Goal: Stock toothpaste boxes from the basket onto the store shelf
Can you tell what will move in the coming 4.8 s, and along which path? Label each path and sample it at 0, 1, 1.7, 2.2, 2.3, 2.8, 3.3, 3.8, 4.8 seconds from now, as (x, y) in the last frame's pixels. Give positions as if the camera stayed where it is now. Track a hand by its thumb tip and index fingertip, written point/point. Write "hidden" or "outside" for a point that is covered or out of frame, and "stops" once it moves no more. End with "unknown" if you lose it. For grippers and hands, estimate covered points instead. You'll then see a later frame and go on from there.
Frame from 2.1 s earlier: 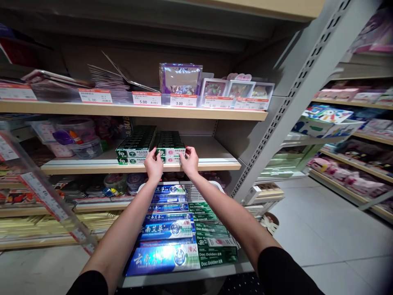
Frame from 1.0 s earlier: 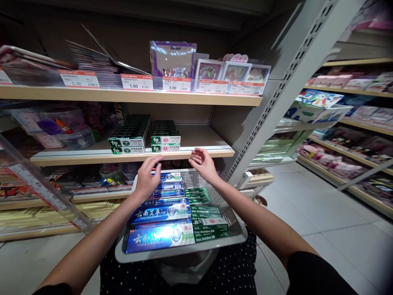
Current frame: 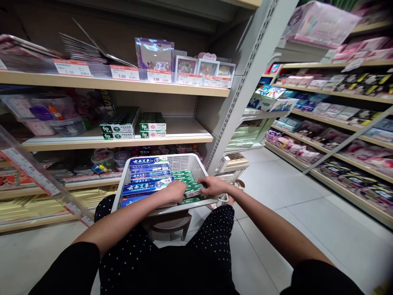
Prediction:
green and white toothpaste box: (193, 191) (180, 160) (155, 129) (155, 132) stops
left hand: (185, 199)/(186, 194) (169, 159)/(166, 157) (143, 129)/(140, 124) (143, 127)/(141, 123) (143, 127)/(141, 122) (143, 126)/(142, 122) (143, 128)/(141, 119) (172, 164)/(176, 160) (149, 166)/(145, 167)
right hand: (202, 192)/(198, 188) (188, 158)/(192, 156) (163, 126)/(167, 123) (161, 126)/(166, 124) (161, 126)/(166, 124) (162, 125)/(166, 124) (164, 125)/(169, 122) (182, 173)/(180, 162) (164, 164)/(167, 164)

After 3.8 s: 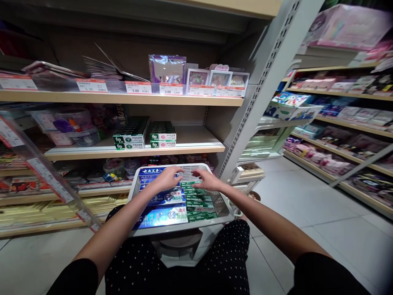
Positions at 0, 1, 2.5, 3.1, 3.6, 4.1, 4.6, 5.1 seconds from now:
green and white toothpaste box: hidden (167, 177) (163, 157) (164, 137) stops
green and white toothpaste box: hidden (168, 184) (164, 177) (164, 177) (164, 177) (164, 177) (163, 179) (163, 181)
left hand: (182, 177)/(186, 172) (158, 178)/(154, 178) (152, 157)/(149, 155) (154, 137)/(148, 129) (155, 137)/(152, 130) (151, 176)/(149, 170) (151, 181)/(150, 180) (152, 183)/(149, 181)
right hand: (193, 187)/(190, 174) (174, 176)/(177, 175) (174, 157)/(175, 154) (174, 136)/(177, 134) (173, 135)/(177, 132) (179, 168)/(180, 163) (174, 179)/(174, 176) (174, 181)/(176, 178)

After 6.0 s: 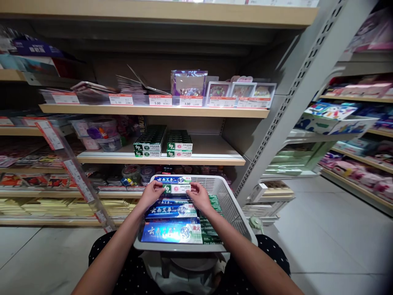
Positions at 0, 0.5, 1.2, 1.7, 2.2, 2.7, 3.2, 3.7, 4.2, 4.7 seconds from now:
green and white toothpaste box: (177, 188) (181, 150) (181, 153) (181, 153) (179, 154) (179, 154) (179, 154) (179, 154) (179, 154) hidden
green and white toothpaste box: hidden hidden hidden hidden hidden (209, 201) (186, 183) (180, 185) (181, 180) (180, 149)
left hand: (166, 187)/(162, 185) (170, 150)/(168, 147) (170, 146)/(171, 141) (171, 146)/(170, 140) (199, 190)/(202, 186) (205, 213)/(209, 200) (181, 183)/(180, 187) (171, 184)/(170, 185) (169, 176)/(168, 175) (170, 147)/(169, 145)
right hand: (187, 189)/(189, 183) (189, 151)/(193, 146) (189, 147)/(193, 141) (189, 146)/(193, 140) (209, 192)/(206, 182) (209, 204)/(211, 195) (194, 184)/(194, 186) (191, 183)/(193, 186) (192, 176)/(193, 175) (191, 146)/(193, 144)

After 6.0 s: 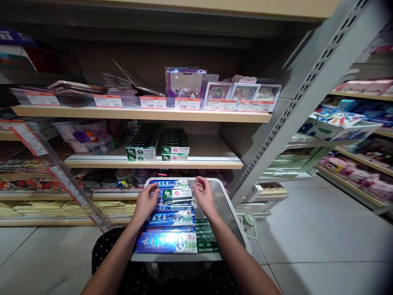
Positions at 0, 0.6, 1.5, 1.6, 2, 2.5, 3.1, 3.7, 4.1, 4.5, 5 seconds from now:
green and white toothpaste box: (177, 194) (176, 193) (175, 195) (175, 196) (175, 195) (175, 195) (177, 155) stops
left hand: (159, 187)/(159, 183) (165, 200)/(163, 192) (164, 199)/(162, 196) (163, 199)/(161, 195) (163, 199)/(161, 196) (162, 198)/(161, 194) (165, 157)/(163, 154) (164, 152)/(166, 147) (165, 149)/(167, 146) (167, 149)/(168, 144) (164, 173)/(165, 169)
right hand: (194, 184)/(196, 178) (189, 194)/(189, 191) (187, 197)/(188, 192) (187, 197)/(187, 192) (187, 196)/(188, 192) (187, 194)/(188, 189) (185, 157)/(190, 150) (184, 152)/(188, 146) (184, 149)/(187, 145) (184, 149)/(188, 145) (196, 168)/(199, 162)

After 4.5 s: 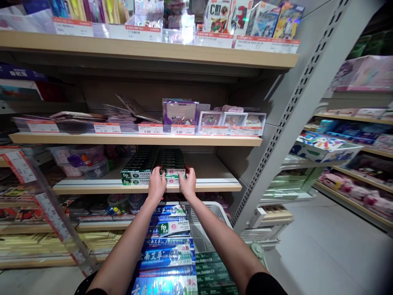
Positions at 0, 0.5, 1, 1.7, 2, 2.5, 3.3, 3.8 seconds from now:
green and white toothpaste box: (174, 227) (174, 227) (174, 226) (173, 227) (174, 229) (173, 220) (173, 176) (173, 174)
left hand: (164, 173)/(164, 167) (160, 200)/(161, 195) (160, 225)/(160, 220) (161, 230)/(158, 229) (161, 231)/(157, 229) (160, 220)/(156, 216) (161, 176)/(163, 174) (163, 172)/(165, 170)
right hand: (181, 172)/(185, 167) (193, 193)/(196, 186) (191, 220)/(192, 216) (185, 226)/(185, 223) (185, 229)/(186, 223) (185, 221)/(187, 213) (183, 177)/(184, 171) (183, 172)/(183, 168)

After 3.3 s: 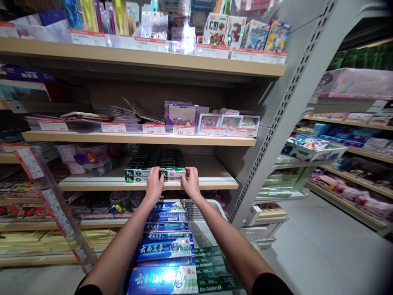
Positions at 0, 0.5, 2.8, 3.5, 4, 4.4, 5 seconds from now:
bunch of green toothpaste boxes: (212, 268) (212, 268) (203, 251) (204, 245) (207, 235) (170, 221) (169, 224)
left hand: (163, 173)/(165, 171) (164, 170)/(166, 168) (196, 237)/(198, 235) (203, 259)/(203, 228) unknown
right hand: (184, 174)/(184, 169) (184, 170)/(184, 166) (201, 236)/(205, 220) (211, 262)/(200, 232) (212, 244)/(204, 219) (176, 241)/(171, 203) (180, 209)/(181, 200)

